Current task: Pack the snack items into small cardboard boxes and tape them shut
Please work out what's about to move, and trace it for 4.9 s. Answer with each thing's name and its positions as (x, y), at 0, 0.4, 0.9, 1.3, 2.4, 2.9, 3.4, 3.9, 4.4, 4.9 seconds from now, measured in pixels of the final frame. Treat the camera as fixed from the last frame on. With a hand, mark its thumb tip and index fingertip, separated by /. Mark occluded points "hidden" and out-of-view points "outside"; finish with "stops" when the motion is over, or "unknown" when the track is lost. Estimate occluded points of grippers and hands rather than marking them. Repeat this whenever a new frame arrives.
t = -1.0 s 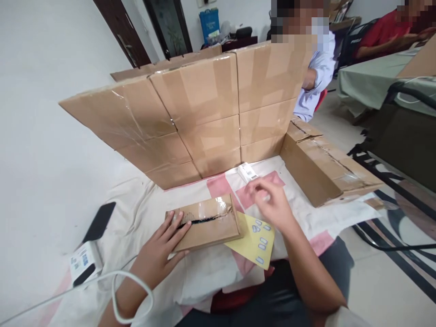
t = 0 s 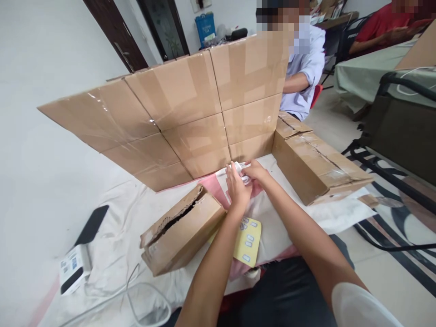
small cardboard box with torn seam: (183, 231) (183, 231) (183, 231) (183, 231) (183, 231) (183, 231) (183, 231) (183, 231) (177, 239) (181, 237)
strip of clear tape: hidden hidden (247, 175) (252, 182) (253, 182) (257, 182) (263, 177) (234, 194) (179, 194) (192, 200)
left hand: (249, 181)/(231, 164) (248, 181)/(231, 166) (245, 179)/(228, 163) (247, 179)/(228, 163) (250, 181)/(234, 166) (251, 181)/(235, 165) (265, 177)/(264, 173) (225, 196)/(232, 192) (166, 197)/(166, 182) (187, 203)/(185, 186)
right hand: (241, 175)/(244, 165) (245, 172)/(251, 166) (244, 180)/(250, 173) (254, 189)/(258, 182) (252, 184)/(255, 188) (257, 180)/(260, 185) (261, 179)/(260, 186) (234, 192)/(236, 186) (200, 208)/(189, 189) (202, 198)/(191, 185)

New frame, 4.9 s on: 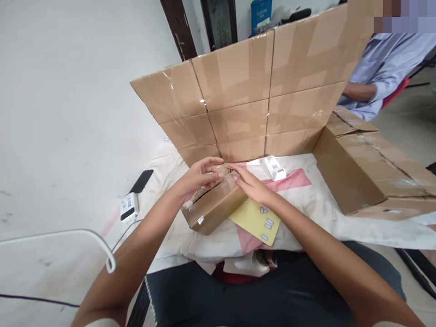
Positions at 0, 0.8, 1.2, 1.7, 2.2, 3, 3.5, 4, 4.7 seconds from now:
small cardboard box with torn seam: (215, 202) (216, 203) (215, 202) (218, 201) (215, 198) (212, 198) (212, 198) (220, 196) (203, 194)
strip of clear tape: (226, 177) (233, 174) (233, 172) (233, 171) (232, 168) (231, 173) (229, 174) (224, 191) (224, 191)
left hand: (226, 174)/(223, 163) (227, 173)/(223, 160) (225, 169)/(222, 157) (222, 171)/(223, 164) (219, 160)/(212, 152) (226, 174)/(221, 162) (223, 173)/(222, 168) (223, 203)/(213, 175) (199, 209)/(200, 184)
right hand: (234, 179)/(225, 165) (231, 183)/(229, 162) (229, 184)/(227, 163) (234, 171)/(224, 167) (235, 172)/(225, 167) (228, 183)/(229, 166) (227, 183)/(230, 164) (253, 210)/(251, 205) (266, 223)/(259, 225)

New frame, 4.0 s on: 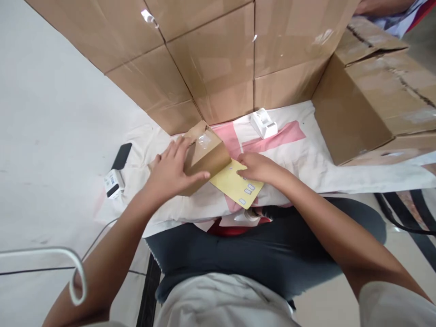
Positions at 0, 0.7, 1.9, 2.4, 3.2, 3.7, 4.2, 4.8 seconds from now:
small cardboard box with torn seam: (198, 159) (181, 160) (182, 161) (183, 161) stops
small white label sticker: hidden (245, 177) (224, 158) (212, 161) (212, 164) stops
left hand: (204, 167)/(190, 136) (180, 176)/(177, 149) (176, 179)/(176, 152) (175, 180)/(178, 155) (175, 182)/(179, 157) unknown
right hand: (240, 170)/(238, 166) (253, 182)/(246, 184) (226, 159)/(221, 158) (210, 162)/(211, 163) (213, 161)/(212, 151) (212, 164)/(214, 153) (212, 171)/(214, 154) (212, 164)/(214, 154)

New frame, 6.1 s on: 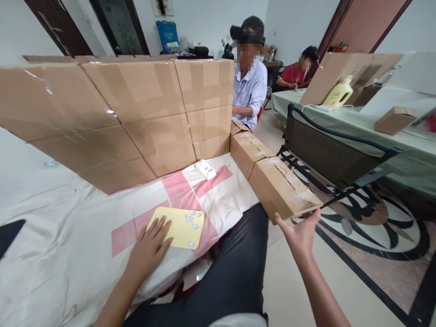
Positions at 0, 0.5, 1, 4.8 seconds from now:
small cardboard box with torn seam: (283, 189) (269, 176) (251, 160) (251, 160)
yellow sticker sheet: (177, 227) (172, 231) (149, 310) (149, 310)
green snack canister: hidden hidden (77, 158) (24, 231)
left hand: (169, 238)/(170, 222) (143, 227)/(146, 212) (94, 193)/(99, 196) (46, 219)/outside

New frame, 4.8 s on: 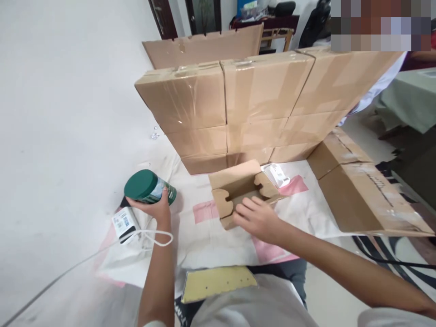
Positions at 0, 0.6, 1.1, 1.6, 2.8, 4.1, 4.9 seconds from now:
green snack canister: (151, 189) (237, 202) (238, 202) (235, 202) (235, 202) hidden hidden
small cardboard box with notched flaps: (244, 193) (249, 197) (249, 198) (243, 195) (238, 196) stops
left hand: (166, 188)/(127, 196) (248, 212)/(248, 176) (249, 201)/(252, 192) (230, 216)/(225, 219) (212, 215)/(216, 211) (232, 221)/(241, 204) (232, 221)/(244, 203)
right hand: (236, 212)/(240, 216) (265, 217)/(264, 217) (271, 215)/(270, 215) (266, 196)/(274, 195) (258, 188)/(254, 186) (281, 174)/(284, 178) (286, 180)/(296, 192)

